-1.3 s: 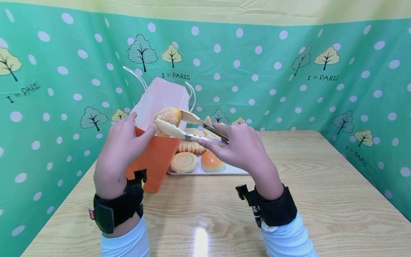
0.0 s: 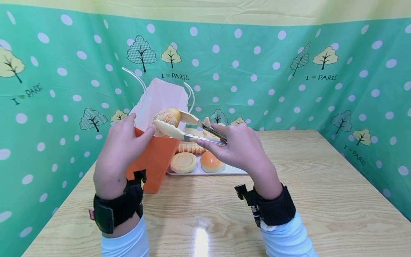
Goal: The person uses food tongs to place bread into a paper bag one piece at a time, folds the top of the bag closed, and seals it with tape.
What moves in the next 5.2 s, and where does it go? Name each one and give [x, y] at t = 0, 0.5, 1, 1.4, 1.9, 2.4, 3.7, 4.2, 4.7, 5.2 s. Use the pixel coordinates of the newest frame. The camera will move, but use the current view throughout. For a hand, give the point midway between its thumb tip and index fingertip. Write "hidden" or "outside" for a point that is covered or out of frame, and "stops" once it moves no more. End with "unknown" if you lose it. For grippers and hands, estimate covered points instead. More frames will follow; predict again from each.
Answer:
cream-tipped metal food tongs: [194, 129] [194, 129] [194, 129] [194, 129] [193, 129] [193, 129] [195, 130] [202, 124] [234, 107] [247, 109]
right hand: [201, 135] [201, 134] [201, 134] [201, 134] [200, 135] [200, 135] [202, 134] [212, 130] [243, 113] [253, 116]

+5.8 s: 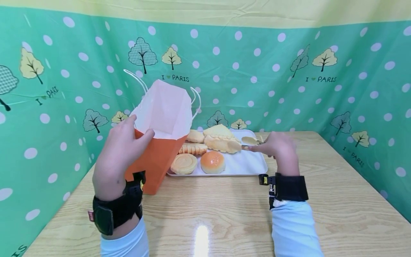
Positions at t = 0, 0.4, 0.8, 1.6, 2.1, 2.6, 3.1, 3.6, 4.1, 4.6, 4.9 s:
cream-tipped metal food tongs: [247, 143] [255, 142] [256, 144] [248, 144] [242, 151] [253, 153] [248, 153] [247, 151] [249, 142] [248, 135] [246, 132]
long ridged bread roll: [223, 145] [227, 143] [233, 145] [222, 150] [222, 149] [236, 151] [234, 152] [235, 150] [232, 136] [228, 129] [226, 124]
right hand: [257, 153] [263, 151] [269, 152] [259, 155] [254, 160] [266, 159] [256, 159] [256, 157] [259, 152] [259, 145] [256, 141]

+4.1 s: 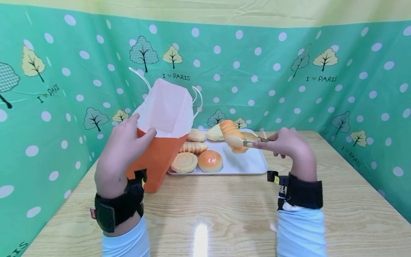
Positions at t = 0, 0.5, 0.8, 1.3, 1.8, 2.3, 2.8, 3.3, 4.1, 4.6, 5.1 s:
cream-tipped metal food tongs: [250, 141] [249, 134] [247, 131] [246, 130] [246, 130] [245, 130] [246, 129] [245, 129] stops
long ridged bread roll: [233, 136] [230, 128] [228, 123] [227, 121] [227, 121] [227, 120] [227, 120] [226, 119] [225, 118] stops
right hand: [260, 151] [260, 145] [257, 141] [257, 132] [257, 132] [257, 132] [256, 131] stops

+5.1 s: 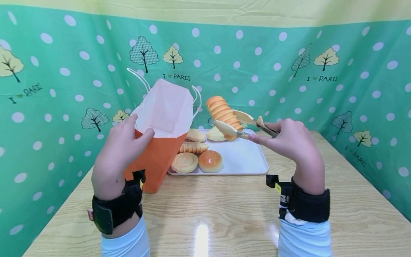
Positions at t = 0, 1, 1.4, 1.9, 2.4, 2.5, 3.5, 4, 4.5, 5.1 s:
cream-tipped metal food tongs: [243, 126] [244, 124] [243, 121] [240, 118] [237, 115] [236, 114] [217, 115] [195, 119] [191, 122] [194, 121]
long ridged bread roll: [223, 116] [223, 112] [222, 107] [219, 102] [214, 98] [214, 97] [190, 95] [170, 99] [167, 106] hidden
right hand: [255, 129] [256, 127] [256, 125] [252, 122] [249, 120] [249, 120] [227, 120] [203, 125] [197, 132] [201, 128]

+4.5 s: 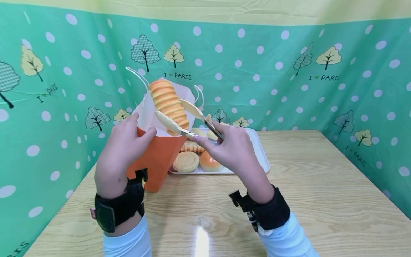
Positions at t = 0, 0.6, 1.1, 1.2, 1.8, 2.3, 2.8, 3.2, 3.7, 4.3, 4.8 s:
cream-tipped metal food tongs: [192, 123] [195, 122] [200, 120] [197, 122] [193, 124] [197, 128] [209, 119] [253, 114] [235, 152] [230, 157] [236, 156]
round glossy bun: [209, 162] [209, 162] [209, 162] [209, 162] [209, 162] [209, 162] [209, 162] [209, 162] [209, 162] [211, 160] [218, 158]
right hand: [198, 133] [203, 129] [206, 126] [205, 129] [204, 135] [205, 138] [216, 128] [256, 124] [243, 157] [237, 160] [244, 159]

